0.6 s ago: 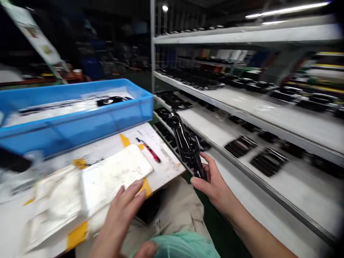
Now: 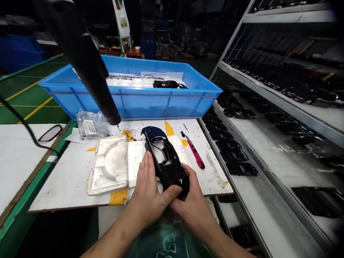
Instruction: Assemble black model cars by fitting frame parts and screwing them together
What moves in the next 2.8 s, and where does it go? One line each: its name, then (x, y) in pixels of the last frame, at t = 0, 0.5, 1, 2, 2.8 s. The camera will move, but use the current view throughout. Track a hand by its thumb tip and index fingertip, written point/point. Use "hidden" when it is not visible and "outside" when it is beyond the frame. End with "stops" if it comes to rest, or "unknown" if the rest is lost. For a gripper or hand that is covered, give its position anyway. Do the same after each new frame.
left hand: (174, 186)/(149, 154) (166, 196)/(154, 164) (166, 193)/(154, 164) (183, 186)/(152, 164) (164, 167)/(153, 155)
right hand: (168, 193)/(181, 166) (173, 189)/(175, 166) (166, 183)/(170, 162) (170, 182)/(169, 162) (168, 191)/(173, 165)

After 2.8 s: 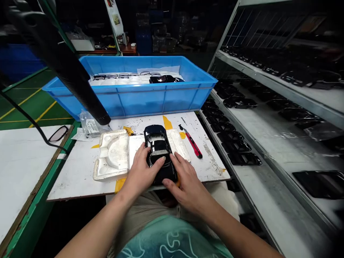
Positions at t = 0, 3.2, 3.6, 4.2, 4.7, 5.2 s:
black model car body: (159, 153) (144, 146) (143, 149) stops
black-framed model windshield: hidden (168, 113) (166, 140) (156, 147) (156, 148) (165, 147)
red and black utility knife: (192, 143) (192, 143) (192, 143) (192, 143) (193, 133) (190, 129)
left hand: (161, 157)/(151, 148) (133, 160)/(123, 128) (179, 158)/(165, 117) (166, 156)/(158, 123) (164, 160)/(158, 125) (173, 158)/(169, 127)
right hand: (166, 178)/(171, 156) (170, 103)/(168, 107) (170, 130)/(156, 132) (194, 132)/(195, 138) (191, 136)/(191, 134) (184, 133)/(175, 130)

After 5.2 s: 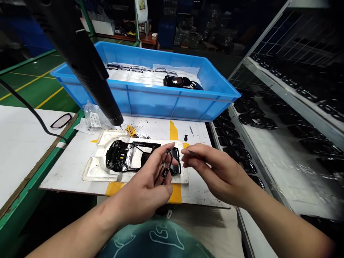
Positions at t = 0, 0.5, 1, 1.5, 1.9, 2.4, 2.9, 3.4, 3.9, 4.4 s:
black-framed model windshield: (164, 169) (164, 176) (163, 179) (163, 180) (164, 180) (162, 183) (163, 179) (163, 179) (166, 174) (167, 196)
red and black utility knife: (197, 156) hidden hidden hidden hidden hidden hidden hidden (187, 169) (201, 160)
left hand: (170, 185)/(173, 147) (168, 184)/(176, 150) (163, 190)/(175, 153) (161, 190)/(174, 154) (163, 191)/(174, 157) (160, 196)/(173, 158) (161, 193)/(171, 158) (167, 186)/(172, 155) (175, 189)/(161, 145) (180, 237)/(185, 177)
right hand: (189, 159)/(180, 154) (170, 181)/(183, 165) (167, 183)/(185, 170) (166, 185)/(184, 173) (162, 186)/(183, 168) (163, 188)/(182, 172) (162, 185)/(179, 172) (165, 185)/(180, 176) (171, 166)/(177, 175) (175, 191)/(172, 187)

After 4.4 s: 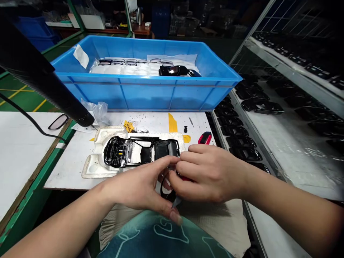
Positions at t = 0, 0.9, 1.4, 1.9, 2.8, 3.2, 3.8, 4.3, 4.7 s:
black-framed model windshield: (168, 186) (171, 161) (168, 161) (169, 166) (173, 166) (175, 167) (172, 173) (172, 175) (170, 175)
left hand: (182, 226)/(187, 167) (175, 173)/(181, 136) (184, 183)/(178, 139) (185, 186)/(178, 143) (183, 179)/(187, 141) (187, 184)/(183, 139) (185, 189)/(183, 148) (182, 192)/(182, 151) (183, 193)/(179, 151)
right hand: (176, 181)/(173, 178) (170, 191)/(188, 168) (166, 190)/(187, 174) (166, 197)/(187, 174) (176, 197)/(196, 174) (179, 206)/(193, 159) (172, 206)/(187, 172) (170, 210)/(190, 178) (169, 211)/(187, 179)

